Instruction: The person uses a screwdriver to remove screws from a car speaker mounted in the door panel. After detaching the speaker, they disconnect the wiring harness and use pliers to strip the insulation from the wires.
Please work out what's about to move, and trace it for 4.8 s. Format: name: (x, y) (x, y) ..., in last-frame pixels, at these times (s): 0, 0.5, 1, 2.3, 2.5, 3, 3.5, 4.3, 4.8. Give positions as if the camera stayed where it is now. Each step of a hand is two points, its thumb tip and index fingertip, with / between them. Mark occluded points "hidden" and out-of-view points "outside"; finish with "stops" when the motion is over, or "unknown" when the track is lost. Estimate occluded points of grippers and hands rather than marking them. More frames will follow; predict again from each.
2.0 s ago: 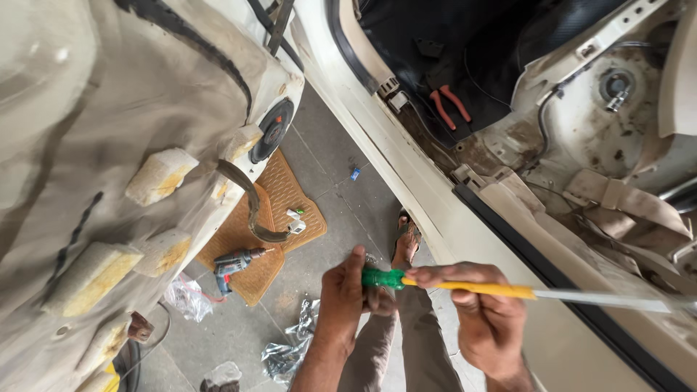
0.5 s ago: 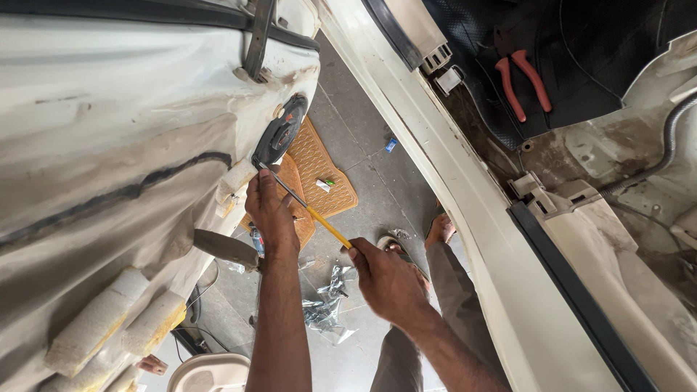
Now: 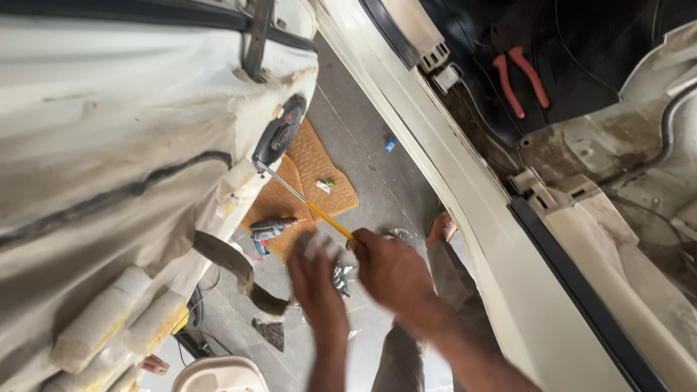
long yellow screwdriver with green handle: (329, 220) (326, 223) (324, 233) (328, 222) (331, 226) (334, 233) (336, 233) (335, 235) (359, 201)
left hand: (315, 249)/(304, 232) (355, 267)/(387, 238) (339, 276)/(388, 279) (290, 201)/(308, 203) (305, 199)/(317, 206) (309, 203)/(312, 203) (304, 203)/(311, 197) (279, 186)/(289, 184) (324, 169)/(335, 167)
right hand: (356, 240)/(355, 242) (347, 246)/(347, 252) (337, 246)/(343, 257) (377, 273)/(382, 254) (372, 281)/(389, 253) (369, 293)/(386, 260) (371, 290)/(378, 266) (368, 285)/(376, 273) (389, 244)/(389, 230)

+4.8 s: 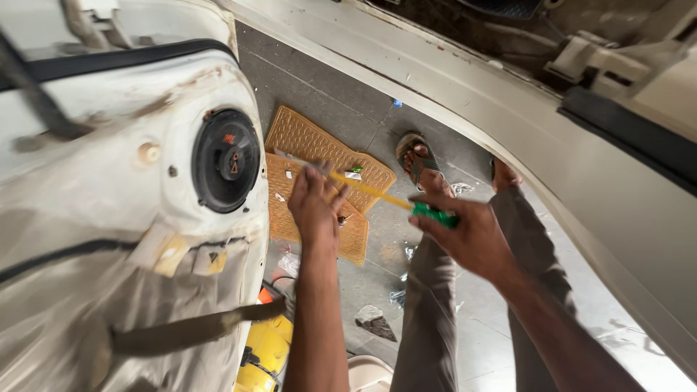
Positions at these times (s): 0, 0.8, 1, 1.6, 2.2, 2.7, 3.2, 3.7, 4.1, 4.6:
long yellow screwdriver with green handle: (365, 188) (345, 164) (344, 163) (354, 146) (350, 156) (350, 152) (353, 139) (351, 149) stops
left hand: (311, 170)/(324, 161) (295, 152)/(307, 148) (293, 151)/(306, 148) (394, 123)/(401, 128) (317, 152)/(325, 148) (323, 147)/(324, 138) (316, 141)/(325, 135) (315, 146)/(325, 144) (315, 149)/(325, 142) (312, 145)/(319, 129)
right hand: (419, 225)/(417, 206) (394, 192)/(389, 176) (394, 177)/(385, 182) (455, 101)/(419, 92) (394, 177)/(393, 151) (394, 167)/(391, 141) (402, 141)/(388, 127) (413, 163)/(419, 147) (410, 166)/(412, 157) (394, 169)/(397, 143)

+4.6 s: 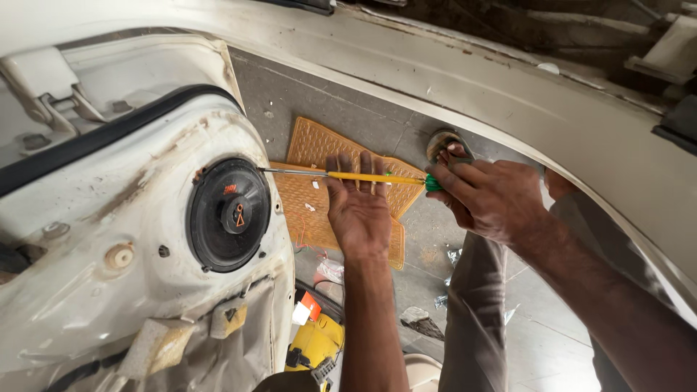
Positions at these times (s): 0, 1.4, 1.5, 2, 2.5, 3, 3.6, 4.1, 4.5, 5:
long yellow screwdriver with green handle: (372, 177) (368, 197) (375, 191) (375, 190) (376, 187) (369, 187) (378, 207) (374, 190) (378, 195) (380, 196)
left hand: (325, 178)/(331, 157) (327, 187)/(322, 175) (332, 182)/(322, 174) (323, 181)/(328, 174) (319, 163)/(315, 170) (326, 188)/(344, 175) (325, 184)/(330, 200) (336, 186)/(351, 175) (331, 175)/(336, 186) (335, 177)/(344, 189)
right hand: (421, 197)/(423, 165) (432, 230)/(409, 194) (456, 230)/(416, 193) (451, 216)/(420, 187) (449, 210)/(433, 188) (436, 215)/(431, 183) (434, 219)/(427, 221) (443, 207)/(449, 184) (443, 225)/(446, 189) (444, 229)/(446, 228)

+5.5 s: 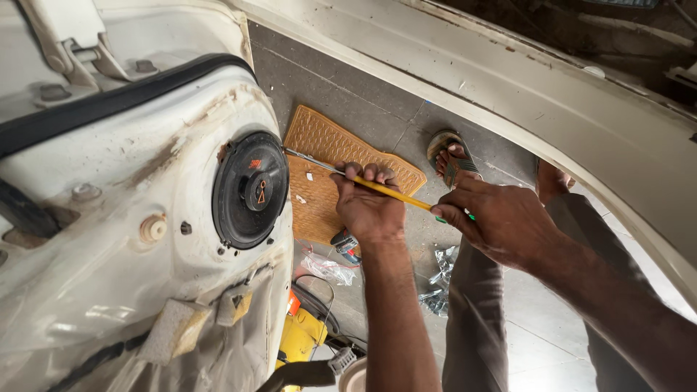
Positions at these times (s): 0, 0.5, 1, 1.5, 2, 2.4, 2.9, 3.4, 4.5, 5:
long yellow screwdriver with green handle: (383, 191) (496, 173) outside outside (682, 83) (695, 131) (666, 171) (527, 139) (314, 27) (397, 145)
round black car speaker: (252, 189) (250, 192) (261, 197) (263, 186) (267, 185) (266, 186) (266, 186) (266, 186) (274, 159) (274, 228)
left hand: (330, 172)/(340, 164) (286, 153)/(281, 137) (317, 146)/(316, 134) (325, 154)/(326, 137) (332, 166)/(342, 159) (409, 177)/(415, 171) outside (291, 242)/(303, 217) (295, 174)/(288, 166) (288, 221)/(287, 192)
right hand: (439, 218)/(450, 212) (533, 254)/(530, 248) outside outside outside/(684, 205) outside/(674, 245) (692, 288)/(667, 263) (567, 244)/(524, 224) (336, 105)/(317, 85) (468, 164)/(437, 137)

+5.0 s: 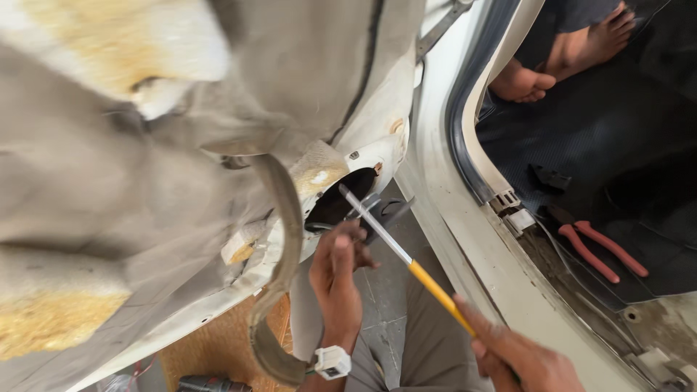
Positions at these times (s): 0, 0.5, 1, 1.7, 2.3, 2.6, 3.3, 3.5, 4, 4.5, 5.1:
long yellow screwdriver with green handle: (430, 284) (446, 282) (424, 285) (427, 264) (413, 271) (456, 259) (487, 257) (502, 265) (477, 276) (464, 284) (441, 284)
round black car speaker: (365, 221) (368, 208) (362, 213) (369, 206) (347, 218) (346, 222) (363, 212) (363, 212) (363, 212) (363, 212) (355, 215)
left hand: (342, 242)/(356, 229) (367, 212)/(362, 198) (367, 237)/(362, 218) (362, 231)/(358, 208) (352, 237)/(340, 216) (381, 206)/(400, 197) (410, 203)/(425, 195) (406, 206)/(422, 195) (416, 201)/(432, 197) (395, 201)/(415, 190) (334, 206)/(348, 187)
right hand: (474, 338)/(463, 301) (474, 332)/(471, 297) (450, 339)/(450, 294) (471, 338)/(463, 293) (479, 358)/(436, 287) (493, 319)/(497, 259) (569, 341)/(563, 291) (603, 319)/(604, 279) (535, 386)/(555, 333) (503, 368)/(524, 338) (498, 358)/(503, 326)

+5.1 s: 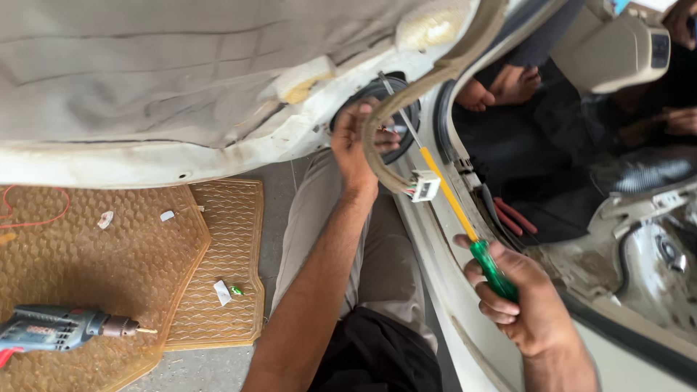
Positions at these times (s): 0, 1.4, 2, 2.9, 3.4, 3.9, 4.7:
long yellow screwdriver with green handle: (444, 191) (431, 194) (428, 191) (419, 191) (409, 197) (401, 199) (412, 199)
left hand: (369, 99)/(378, 92) (375, 80)/(392, 69) (379, 78)/(392, 71) (375, 79)/(391, 73) (378, 90)/(385, 82) (375, 80)/(388, 77) (373, 75)/(387, 71)
right hand: (477, 251)/(472, 237) (450, 256)/(469, 239) (446, 259)/(450, 239) (426, 261)/(438, 247) (412, 258)/(424, 240) (403, 263)/(405, 246) (420, 263)/(429, 241)

